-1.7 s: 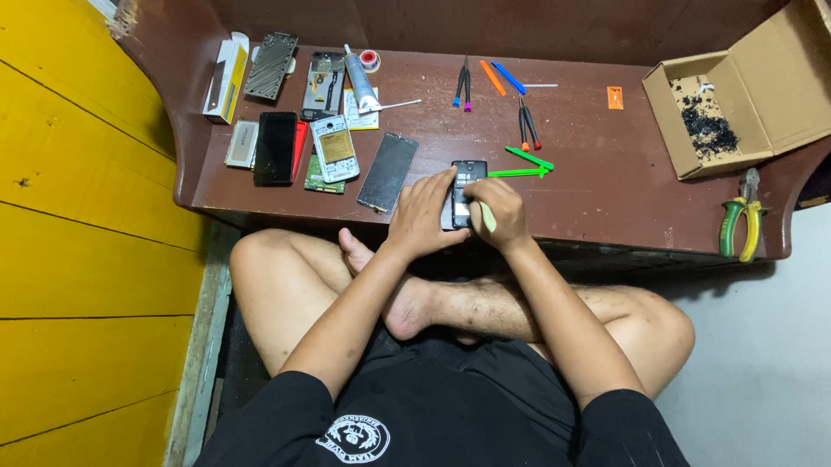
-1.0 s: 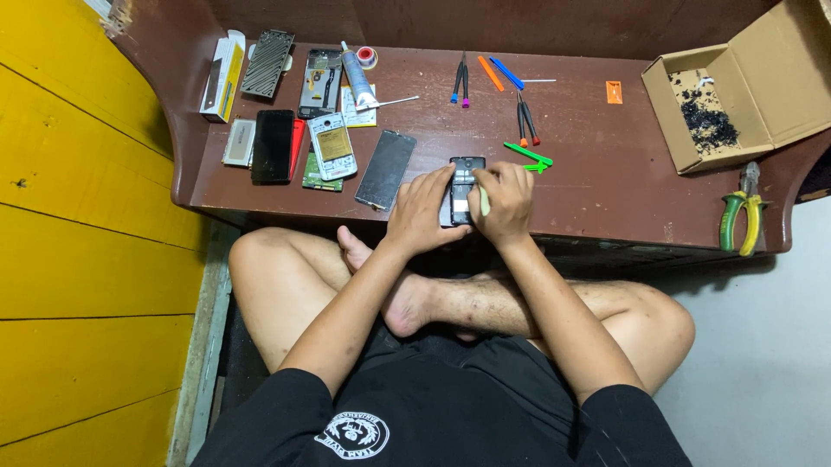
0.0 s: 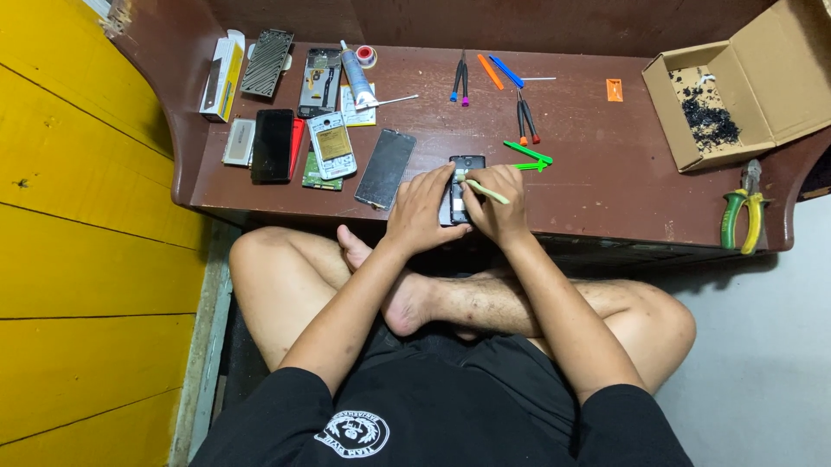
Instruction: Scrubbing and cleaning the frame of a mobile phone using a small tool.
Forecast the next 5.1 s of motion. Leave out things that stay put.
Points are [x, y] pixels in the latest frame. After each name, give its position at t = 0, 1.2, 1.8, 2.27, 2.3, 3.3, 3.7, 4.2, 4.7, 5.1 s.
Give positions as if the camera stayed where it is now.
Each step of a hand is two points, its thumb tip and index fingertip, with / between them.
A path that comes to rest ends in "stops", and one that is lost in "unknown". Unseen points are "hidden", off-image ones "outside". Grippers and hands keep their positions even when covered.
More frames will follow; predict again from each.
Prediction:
pale green toothbrush: [482, 189] [503, 175] [475, 163] [477, 165] [475, 165] [472, 173] [473, 171] [479, 170] [469, 177] [470, 181]
right hand: [463, 181]/[465, 177] [478, 174]/[489, 156] [474, 177]/[477, 167] [468, 180]/[471, 171] [466, 181]/[469, 172] [464, 177]/[465, 176] [466, 175]/[467, 172] [477, 170]/[475, 168] [467, 179]/[465, 176] [470, 177]/[467, 173]

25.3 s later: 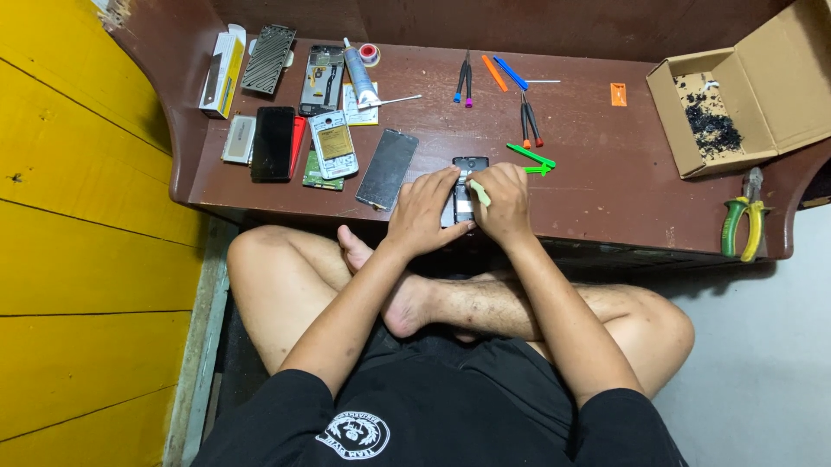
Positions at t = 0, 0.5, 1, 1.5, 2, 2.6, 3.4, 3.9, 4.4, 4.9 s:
pale green toothbrush: [478, 189] [482, 188] [479, 194] [481, 191] [478, 195] [477, 208] [477, 208] [481, 196] stops
right hand: [468, 179]/[467, 181] [469, 179]/[469, 179] [467, 188]/[467, 182] [467, 183]/[466, 177] [465, 185]/[464, 179] [464, 194]/[464, 186] [461, 197]/[461, 187] [474, 184]/[470, 174] stops

